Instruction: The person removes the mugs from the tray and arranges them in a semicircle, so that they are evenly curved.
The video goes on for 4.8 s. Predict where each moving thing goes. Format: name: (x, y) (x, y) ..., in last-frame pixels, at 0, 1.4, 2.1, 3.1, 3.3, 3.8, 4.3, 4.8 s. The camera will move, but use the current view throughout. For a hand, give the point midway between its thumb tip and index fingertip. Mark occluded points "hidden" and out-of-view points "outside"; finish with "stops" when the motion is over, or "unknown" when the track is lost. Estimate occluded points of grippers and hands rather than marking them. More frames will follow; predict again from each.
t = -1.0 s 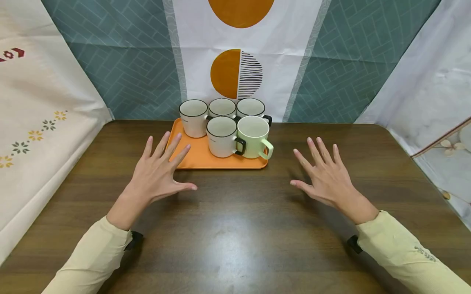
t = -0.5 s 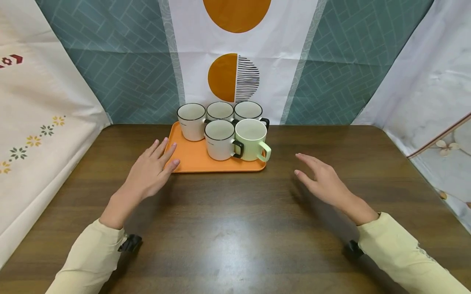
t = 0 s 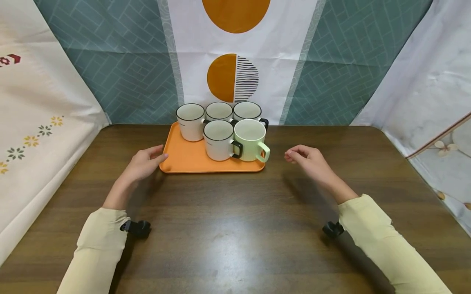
light green ribbed mug: (249, 140) (249, 139) (251, 135) (270, 103) (276, 97) (286, 108) (284, 118) (281, 121)
right hand: (285, 154) (258, 149) (263, 144) (289, 108) (294, 103) (295, 112) (292, 122) (290, 126)

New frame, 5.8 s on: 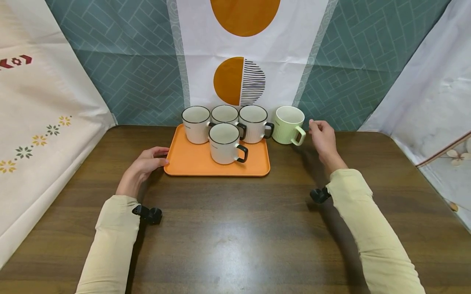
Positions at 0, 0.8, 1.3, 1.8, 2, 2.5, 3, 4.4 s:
white mug with black rim and handle: (224, 143) (224, 143) (224, 143) (224, 144) (224, 144) (226, 145) (230, 148) (271, 104)
right hand: (310, 122) (269, 132) (242, 142) (233, 149) (234, 150) (238, 150) (244, 153) (293, 105)

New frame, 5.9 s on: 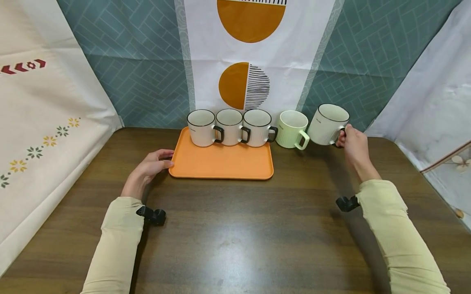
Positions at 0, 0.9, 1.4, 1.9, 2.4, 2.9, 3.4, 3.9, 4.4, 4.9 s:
white mug with black rim and handle: (327, 124) (317, 136) stops
right hand: (343, 129) (328, 142) (326, 143) (325, 143) (341, 134) (310, 124) (277, 130) (270, 129) (263, 135) (267, 135)

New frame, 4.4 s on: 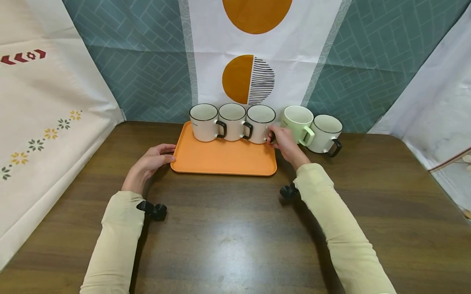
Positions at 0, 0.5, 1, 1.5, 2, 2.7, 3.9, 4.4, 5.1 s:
white mug with black rim and handle: (260, 124) (259, 127) (265, 124) (282, 111) (327, 101) (367, 119) (356, 148) (352, 150) (348, 151)
right hand: (267, 131) (271, 131) (280, 128) (302, 116) (353, 109) (391, 130) (373, 158) (366, 160) (355, 162)

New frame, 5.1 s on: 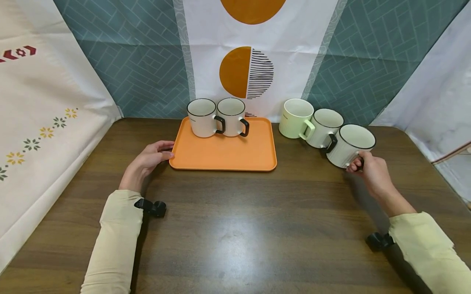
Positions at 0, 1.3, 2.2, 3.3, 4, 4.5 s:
white mug with black rim and handle: (231, 117) (231, 117) (231, 117) (236, 122) (245, 126) (260, 126)
right hand: (357, 157) (359, 136) (248, 121) (245, 127) (258, 131) (278, 132)

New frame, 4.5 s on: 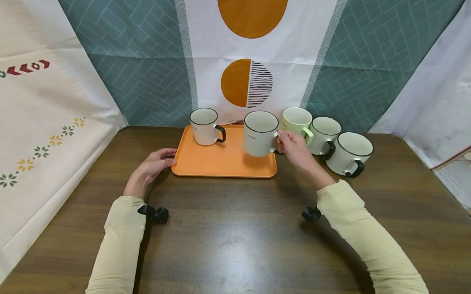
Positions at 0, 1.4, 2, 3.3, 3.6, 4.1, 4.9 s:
white mug with black rim and handle: (260, 133) (381, 146) (402, 161) (377, 183) (371, 183) (357, 182) (354, 180)
right hand: (277, 138) (422, 155) (441, 177) (407, 201) (400, 201) (383, 201) (375, 195)

